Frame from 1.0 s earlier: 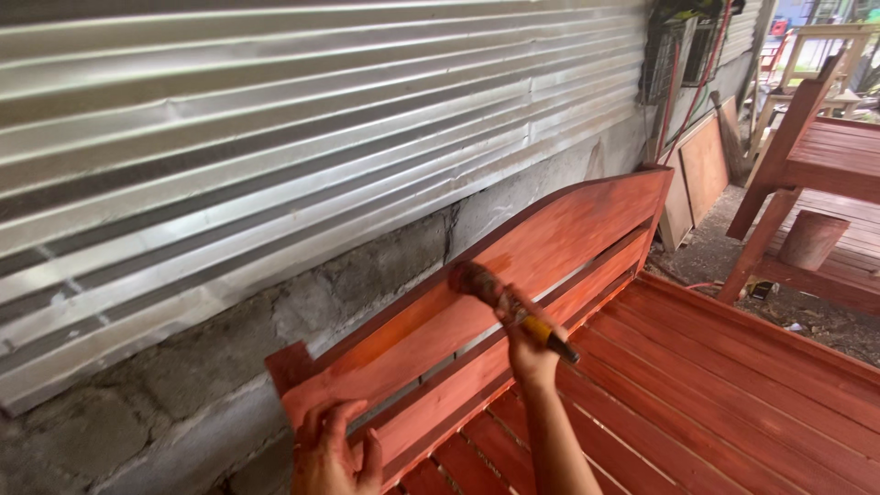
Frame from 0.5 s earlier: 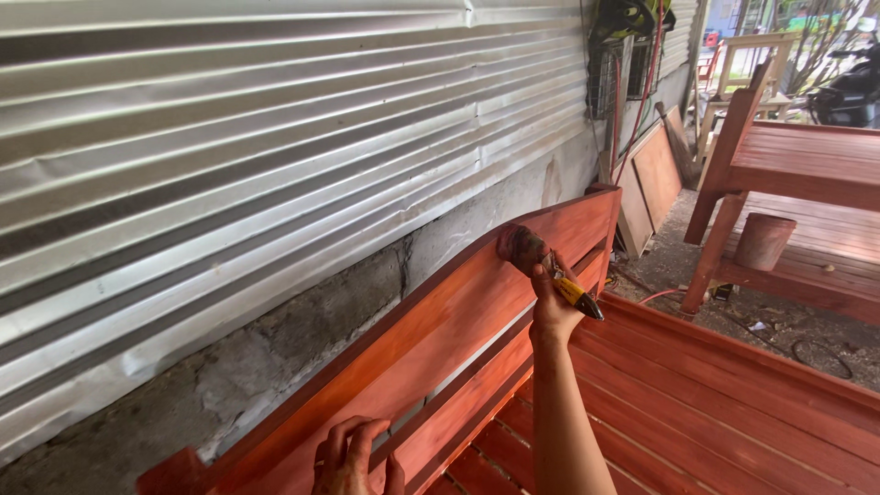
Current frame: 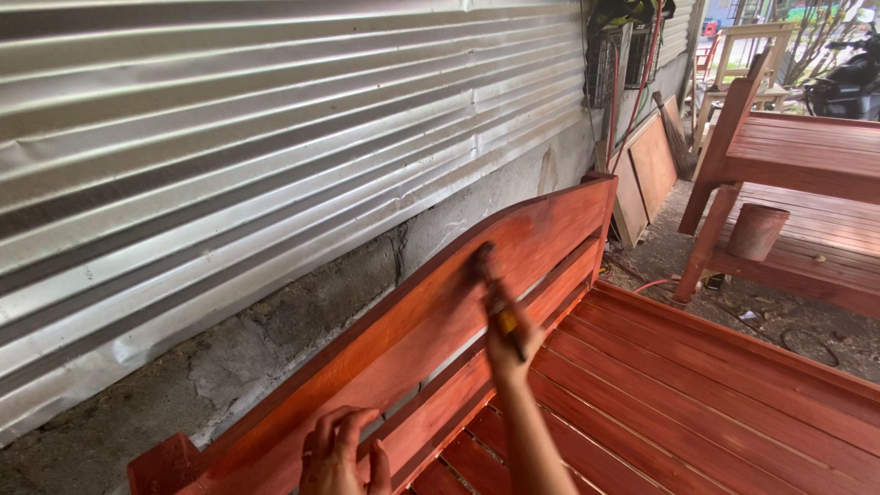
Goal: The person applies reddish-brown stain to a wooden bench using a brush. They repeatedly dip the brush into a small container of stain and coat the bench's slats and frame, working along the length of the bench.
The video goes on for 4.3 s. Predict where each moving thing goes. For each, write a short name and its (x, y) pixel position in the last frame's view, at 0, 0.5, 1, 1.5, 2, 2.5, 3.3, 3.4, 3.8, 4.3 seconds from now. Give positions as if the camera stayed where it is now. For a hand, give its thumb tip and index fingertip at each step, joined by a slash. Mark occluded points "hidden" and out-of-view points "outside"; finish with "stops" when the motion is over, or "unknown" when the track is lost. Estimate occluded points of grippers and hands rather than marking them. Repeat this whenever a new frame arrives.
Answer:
paintbrush with yellow and black handle: (499, 302) (536, 300) (452, 379) (560, 242) (562, 232) (523, 310) (530, 312) (512, 325) (358, 479) (418, 403)
left hand: (375, 448)/(372, 407) (380, 441)/(382, 402) (364, 447)/(366, 406) (395, 437)/(402, 397) (397, 445)/(401, 403) (401, 449)/(405, 412) (355, 479)/(357, 436) (342, 488)/(345, 442) outside outside
right hand: (493, 296)/(499, 283) (524, 299)/(532, 285) (452, 376)/(459, 363) (548, 234)/(564, 227) (550, 225)/(564, 224) (514, 304)/(532, 295) (517, 309)/(533, 303) (499, 325)/(516, 315) (348, 481)/(363, 438) (408, 413)/(412, 388)

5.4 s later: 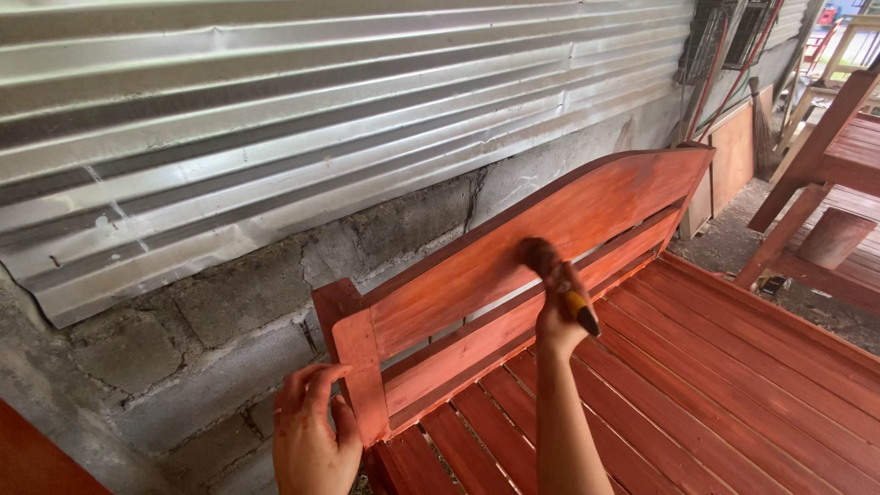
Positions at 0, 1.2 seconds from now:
paintbrush with yellow and black handle: (561, 285) (460, 420)
left hand: (333, 403)/(341, 370) (408, 408)/(415, 376)
right hand: (546, 281)/(562, 266) (459, 425)/(466, 402)

